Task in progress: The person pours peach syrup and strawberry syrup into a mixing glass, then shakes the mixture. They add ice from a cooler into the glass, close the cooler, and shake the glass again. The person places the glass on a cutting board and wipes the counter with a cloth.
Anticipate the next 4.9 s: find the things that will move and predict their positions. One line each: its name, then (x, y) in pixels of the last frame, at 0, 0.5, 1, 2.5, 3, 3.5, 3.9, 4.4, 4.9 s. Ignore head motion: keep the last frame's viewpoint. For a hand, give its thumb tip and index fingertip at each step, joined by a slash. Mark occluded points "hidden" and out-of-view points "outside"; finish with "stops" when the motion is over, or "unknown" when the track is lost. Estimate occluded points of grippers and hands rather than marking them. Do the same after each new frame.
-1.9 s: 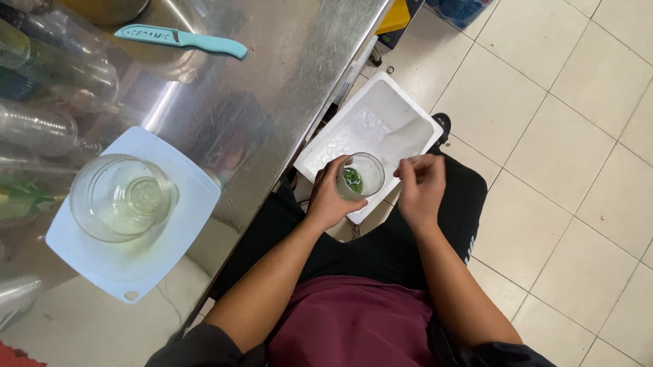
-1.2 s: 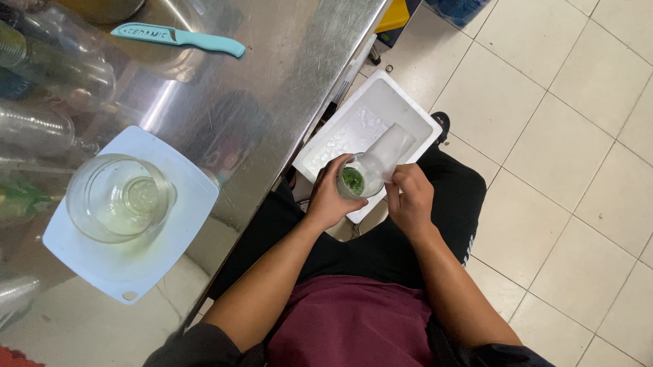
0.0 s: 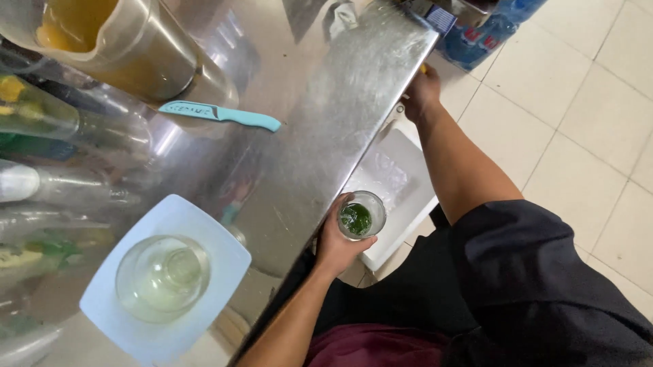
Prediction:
clear shaker glass with green contents: (360, 216) (340, 209) (333, 210) (336, 209) (357, 201) (351, 193) (360, 200) (396, 229) (247, 135)
yellow cooler lid: (422, 69) (428, 114) (419, 204) (407, 197) (413, 202) (413, 197) (414, 191) (418, 178) (395, 191)
left hand: (374, 238)/(352, 196) (362, 229)/(340, 213) (367, 229)/(334, 201) (369, 231)/(332, 196) (378, 231)/(357, 189) (373, 220)/(352, 181) (381, 229)/(367, 190) (435, 258)/(393, 187) (303, 160)/(216, 125)
right hand: (412, 69)/(412, 60) (468, 170)/(473, 160) (385, 253)/(394, 233) (405, 229)/(413, 228) (417, 213)/(412, 230) (417, 221)/(411, 224) (419, 218)/(416, 222) (419, 213)/(414, 219) (416, 215)/(404, 217)

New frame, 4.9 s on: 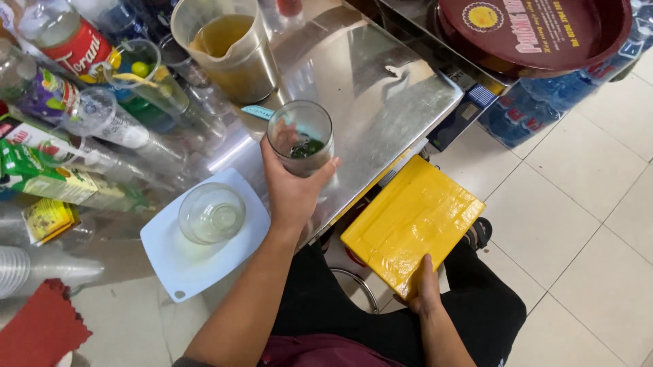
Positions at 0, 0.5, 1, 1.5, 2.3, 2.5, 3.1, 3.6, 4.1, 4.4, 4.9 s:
clear shaker glass with green contents: (302, 140) (301, 148) (301, 148) (301, 148) (301, 148) (301, 148) (301, 148) (301, 148) (301, 148) (301, 148) (303, 154)
yellow cooler lid: (413, 224) (415, 224) (421, 226) (484, 180) (461, 178) (449, 174) (440, 175) (437, 191) stops
left hand: (338, 161)/(284, 124) (404, 297)/(392, 257) (380, 238)/(363, 219) (430, 206)/(409, 183) (412, 195)/(404, 178) (398, 198)/(391, 179) (405, 221)/(395, 206) (396, 240)/(407, 227) (343, 286)/(339, 267) (230, 291)/(184, 282) (248, 254)/(166, 210)
right hand: (431, 256)/(420, 258) (430, 257)/(419, 256) (432, 254)/(443, 258) (489, 221)/(503, 218) (460, 205)/(469, 203) (450, 205)/(460, 202) (433, 220)/(443, 221) (408, 226)/(404, 218) (365, 190)/(383, 167) (309, 184)/(355, 130) (293, 185)/(330, 130)

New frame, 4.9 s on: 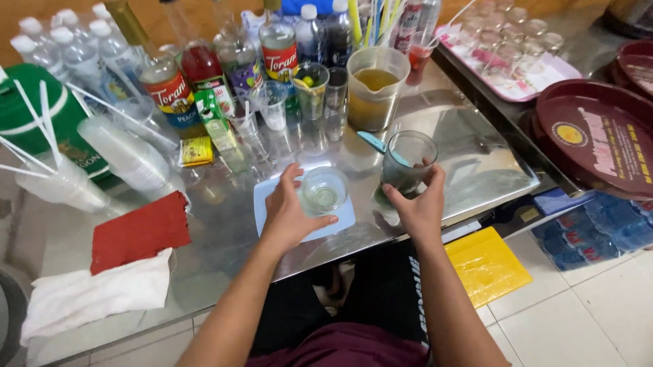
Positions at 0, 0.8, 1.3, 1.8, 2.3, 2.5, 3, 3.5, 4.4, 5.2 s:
clear shaker glass with green contents: (405, 167) (299, 158) (283, 156) (282, 170) (282, 170) (282, 166) (283, 161) (285, 161) (298, 175) (340, 167)
clear domed shaker lid: (322, 192) (248, 146) (244, 148) (294, 136) (298, 144) (296, 140) (291, 138) (294, 137) (312, 142) (402, 147)
left hand: (333, 224)/(295, 168) (261, 161)/(231, 136) (234, 155)/(236, 134) (315, 143)/(302, 115) (314, 156)/(311, 127) (311, 177)/(300, 116) (315, 180)/(299, 130) (317, 183)/(297, 131) (286, 208)/(288, 129) (246, 169)/(263, 125)
right hand: (385, 189)/(427, 160) (299, 198)/(323, 152) (305, 204)/(333, 152) (342, 185)/(353, 158) (318, 153)/(331, 114) (276, 145)/(275, 105) (281, 137)/(282, 127) (284, 142)/(281, 112) (299, 185)/(328, 118) (381, 153)/(420, 149)

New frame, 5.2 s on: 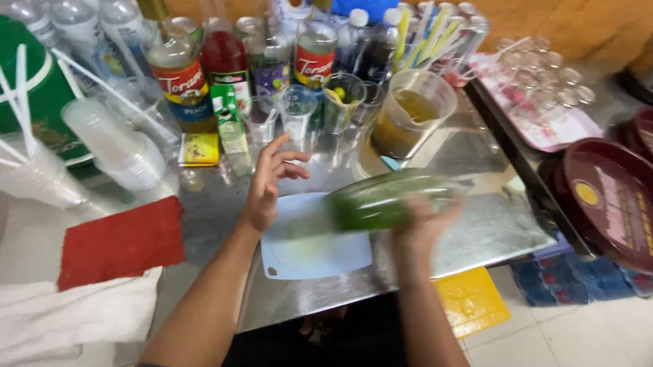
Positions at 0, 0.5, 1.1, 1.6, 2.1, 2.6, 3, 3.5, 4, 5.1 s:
clear shaker glass with green contents: (369, 205) (390, 213) (398, 203) (422, 217) (389, 210) (418, 185) (414, 178) (377, 219) (366, 195) (365, 213)
clear domed shaker lid: (437, 191) (450, 210) (453, 208) (487, 212) (450, 211) (470, 189) (459, 198) (436, 189) (426, 193) (431, 184)
left hand: (268, 198)/(287, 139) (277, 193)/(298, 149) (302, 194)/(314, 160) (310, 191)/(318, 162) (322, 184)/(322, 162) (319, 182)/(320, 162) (320, 182)/(321, 161) (317, 180)/(318, 160) (319, 182)/(321, 163) (312, 177)/(319, 163)
right hand: (416, 195)/(453, 194) (466, 219)/(467, 195) (462, 225)/(459, 205) (471, 204)/(475, 191) (459, 203)/(466, 200) (475, 190)/(462, 187) (462, 193)/(469, 194) (422, 197)/(449, 185) (424, 190)/(429, 187) (420, 196)/(442, 180)

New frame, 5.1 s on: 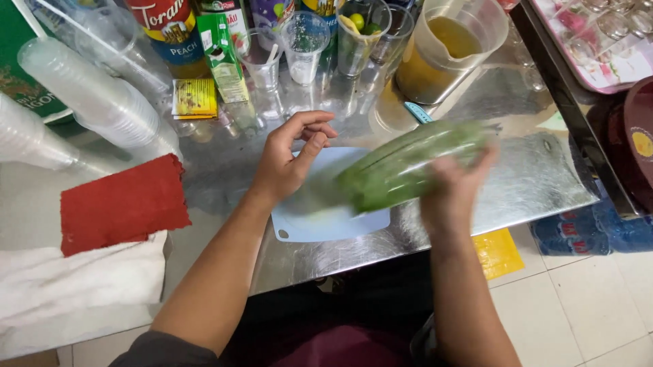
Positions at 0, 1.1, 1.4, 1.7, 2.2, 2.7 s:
clear shaker glass with green contents: (386, 176) (461, 126) (428, 150) (413, 170) (360, 93) (343, 85)
clear domed shaker lid: (464, 141) (538, 131) (508, 144) (481, 144) (421, 55) (366, 40)
left hand: (324, 134)/(332, 117) (316, 132)/(326, 115) (318, 133)/(326, 116) (319, 135)/(327, 118) (314, 127)/(310, 95) (312, 128)/(301, 97)
right hand: (451, 156)/(477, 136) (546, 140)/(518, 135) (488, 148)/(512, 152) (465, 155)/(497, 145) (360, 104)/(440, 33) (327, 98)/(379, 18)

